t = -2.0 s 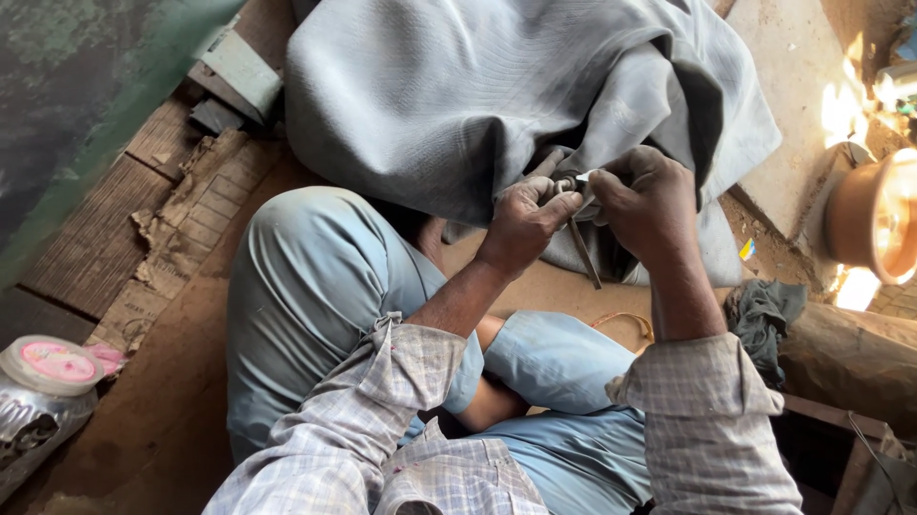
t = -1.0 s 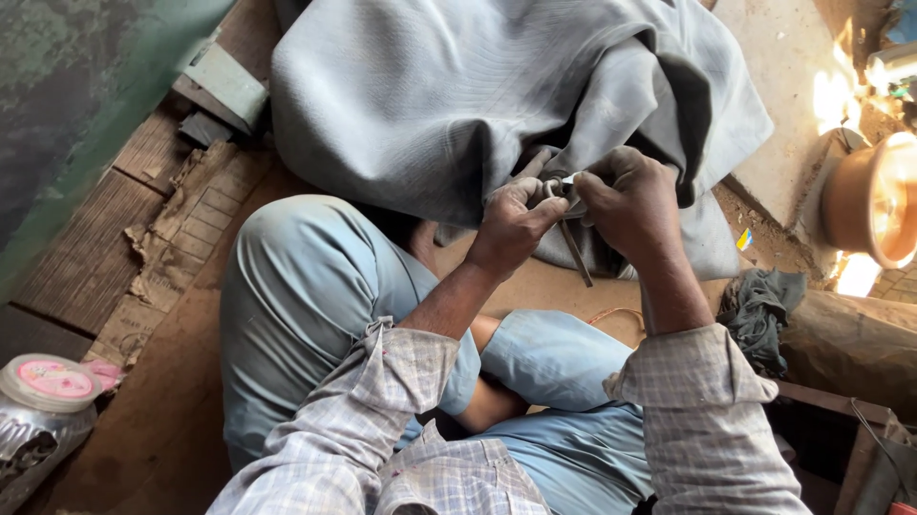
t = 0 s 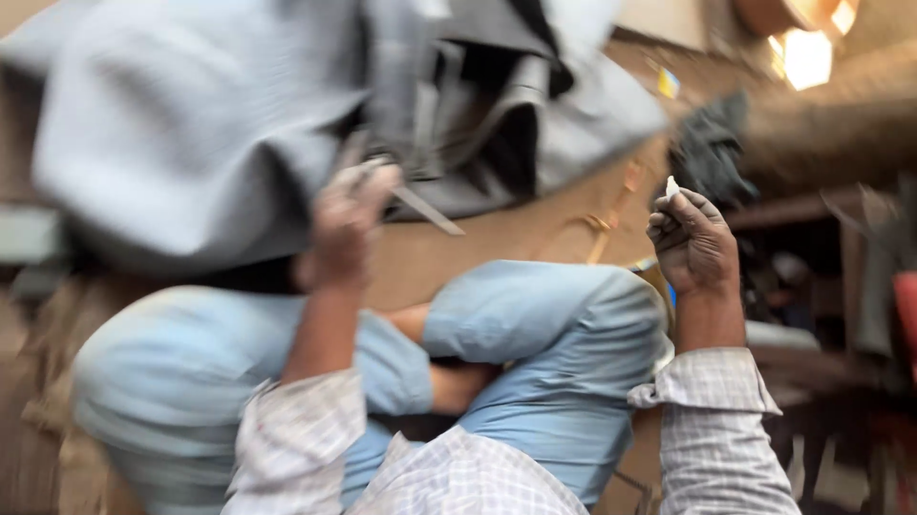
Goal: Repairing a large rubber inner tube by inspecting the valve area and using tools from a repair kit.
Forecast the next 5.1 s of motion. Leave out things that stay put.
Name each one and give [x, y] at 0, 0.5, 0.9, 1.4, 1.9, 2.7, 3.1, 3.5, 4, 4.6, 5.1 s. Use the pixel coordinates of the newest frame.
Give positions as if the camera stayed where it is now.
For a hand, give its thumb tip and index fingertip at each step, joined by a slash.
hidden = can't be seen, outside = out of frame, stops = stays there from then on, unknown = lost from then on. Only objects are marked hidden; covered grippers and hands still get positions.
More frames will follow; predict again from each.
large grey rubber inner tube: [330, 100] [424, 100] [412, 89] [383, 65] [366, 58] [374, 69] [367, 66] [367, 65] [375, 68] [362, 70] [374, 60]
bent metal valve stem: [420, 205] [283, 163] [367, 182] [426, 186] [394, 156] [393, 152] [390, 144] [390, 148] [383, 149] [400, 166] [427, 143]
small white pointed piece: [672, 187] [597, 387] hidden hidden hidden hidden hidden hidden hidden hidden hidden
left hand: [385, 173]/[388, 157] [272, 156]/[283, 143] [380, 180]/[369, 141] [407, 176]/[371, 136] [392, 173]/[364, 128] [393, 164]/[355, 114] [392, 160]/[350, 122] [391, 151]/[348, 124] [385, 153]/[349, 122] [384, 163]/[333, 107] [368, 139]/[351, 121]
right hand: [679, 197]/[674, 194] [596, 397]/[594, 396] [581, 426]/[577, 424] [451, 203]/[462, 173] [407, 154]/[416, 161] [402, 154]/[405, 162] [404, 152]/[411, 156] [400, 159]/[409, 161] [389, 156]/[411, 168] [393, 111]/[387, 138] [396, 100]/[395, 123]

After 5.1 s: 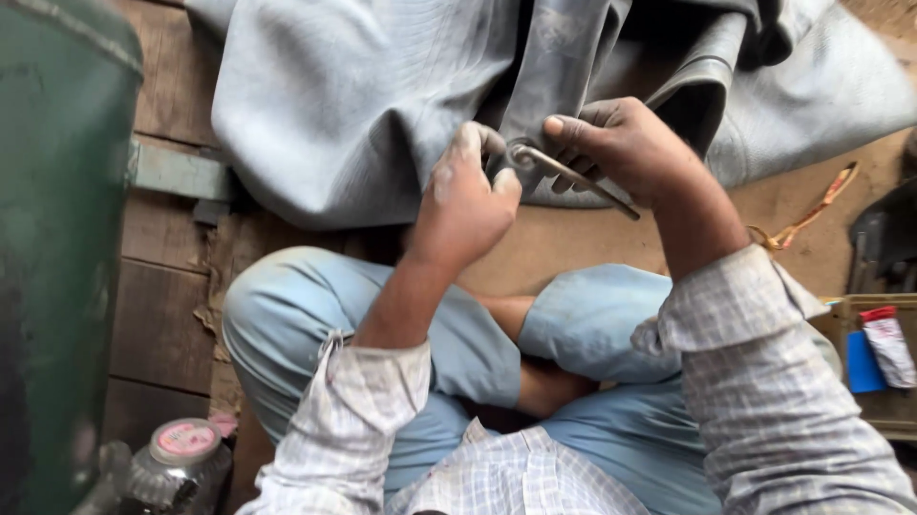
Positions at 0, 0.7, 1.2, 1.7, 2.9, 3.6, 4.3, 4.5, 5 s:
large grey rubber inner tube: [530, 72] [490, 104] [509, 46] [527, 46] [554, 54] [554, 54] [549, 61] [546, 62] [532, 74]
bent metal valve stem: [577, 179] [589, 178] [583, 182] [565, 197] [544, 178] [547, 178] [570, 198] [573, 200] [580, 189]
left hand: [506, 172]/[492, 147] [544, 194]/[505, 130] [540, 192]/[499, 125] [527, 187]/[494, 164] [527, 173]/[499, 153] [536, 181]/[500, 157] [530, 189]/[499, 153] [535, 191]/[503, 167] [536, 198]/[500, 170]
right hand: [548, 123]/[543, 143] [551, 130]/[560, 156] [550, 132]/[552, 149] [539, 147]/[537, 162] [549, 186]/[554, 205] [561, 188]/[556, 196] [567, 120]/[563, 156] [552, 127]/[549, 167] [556, 124]/[544, 160]

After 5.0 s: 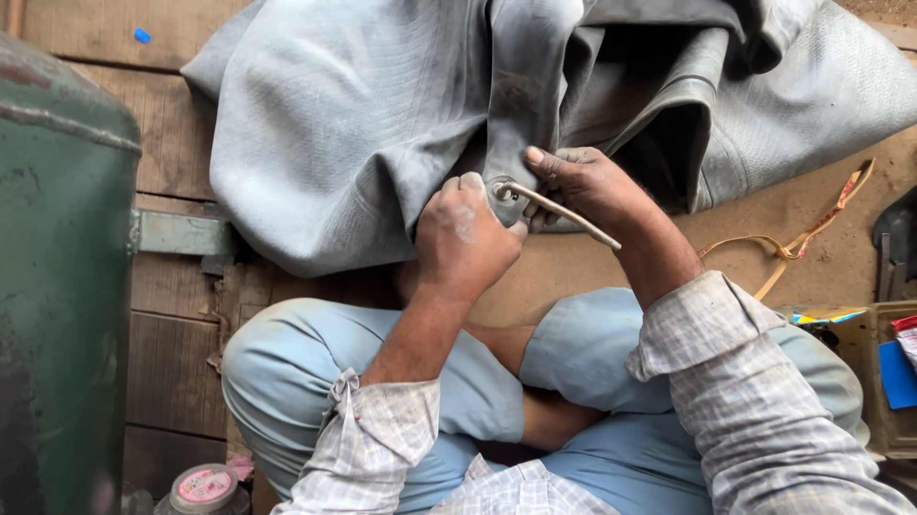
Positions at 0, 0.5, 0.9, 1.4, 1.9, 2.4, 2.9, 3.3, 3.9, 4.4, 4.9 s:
large grey rubber inner tube: [504, 100] [494, 104] [492, 115] [495, 119] [498, 111] [502, 93] [512, 92] [517, 98] [533, 81] [527, 93] [527, 97]
bent metal valve stem: [565, 212] [561, 211] [562, 212] [558, 212] [550, 208] [549, 216] [544, 217] [549, 220] [559, 219] [547, 204] [542, 208]
left hand: [520, 223]/[481, 198] [521, 225]/[480, 197] [512, 223]/[479, 194] [511, 221]/[478, 197] [531, 210]/[479, 197] [532, 194]/[482, 203] [520, 189]/[483, 198] [523, 206]/[480, 185] [504, 215]/[492, 171] [512, 211]/[494, 172] [516, 217]/[493, 173]
right hand: [534, 148]/[526, 184] [524, 159]/[527, 184] [526, 170]/[523, 182] [517, 173]/[513, 180] [514, 170]/[512, 175] [516, 175]/[513, 178] [513, 179]/[512, 180] [516, 173]/[518, 182] [533, 175]/[526, 183] [535, 179]/[530, 169] [530, 186]/[530, 166]

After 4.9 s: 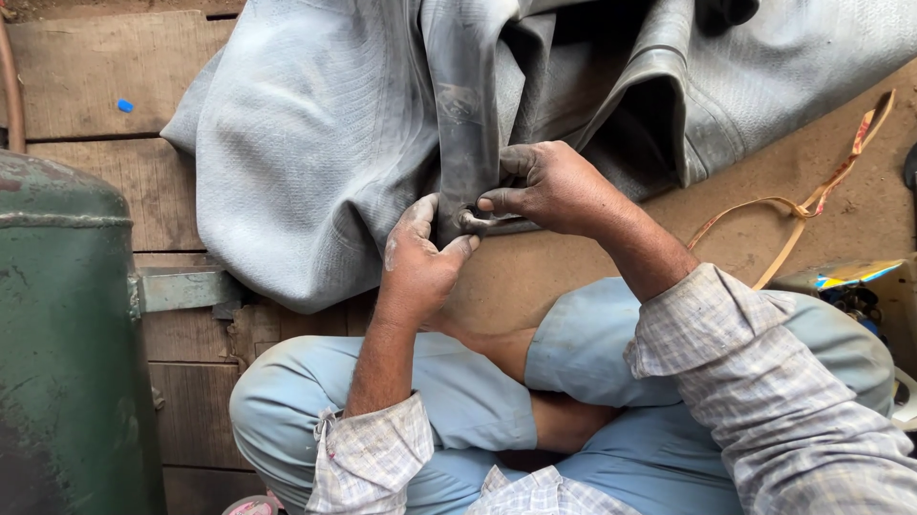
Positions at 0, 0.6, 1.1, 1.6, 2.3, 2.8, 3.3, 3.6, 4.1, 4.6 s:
large grey rubber inner tube: [461, 114] [460, 114] [453, 109] [401, 131] [364, 177] [358, 194] [354, 193] [356, 195] [353, 191] [354, 203]
bent metal valve stem: [502, 223] [507, 227] [513, 236] [500, 232] [500, 227] [489, 222] [481, 221] [482, 224] [432, 234] [376, 279]
left hand: [476, 238]/[447, 195] [447, 214]/[431, 192] [435, 215]/[443, 188] [470, 239]/[397, 184] [459, 247]/[406, 202] [459, 245]/[393, 203] [462, 232]/[359, 181] [457, 235]/[375, 193] [448, 225]/[392, 204] [437, 217]/[392, 203]
right hand: [482, 205]/[481, 183] [479, 208]/[481, 188] [474, 190]/[485, 201] [485, 164]/[486, 176] [510, 194]/[497, 181] [438, 199]/[439, 181] [419, 196]/[434, 203] [428, 199]/[442, 213] [437, 247]/[454, 235] [379, 288]/[394, 278]

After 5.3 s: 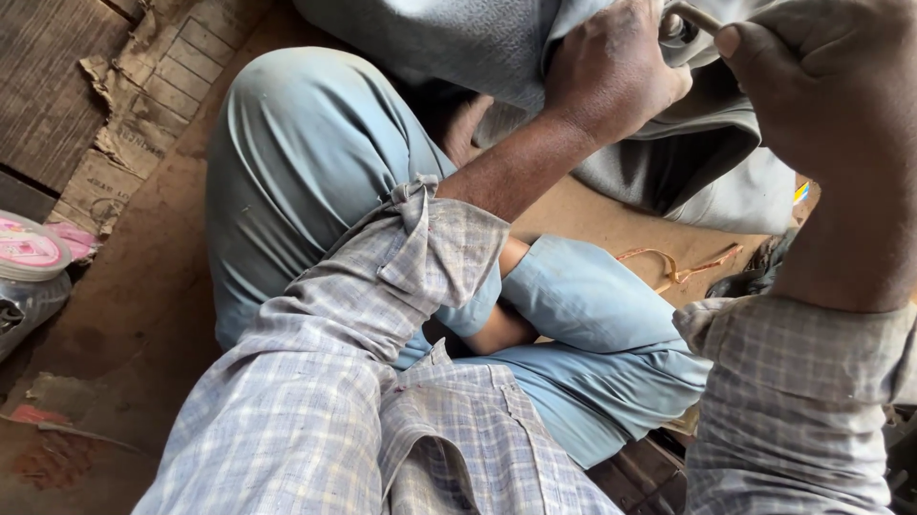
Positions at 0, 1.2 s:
large grey rubber inner tube: [545, 57] [627, 73]
bent metal valve stem: [706, 21] [692, 96]
left hand: [677, 68]/[661, 17] [653, 80]/[652, 33]
right hand: [727, 26]/[734, 53] [716, 115]/[689, 134]

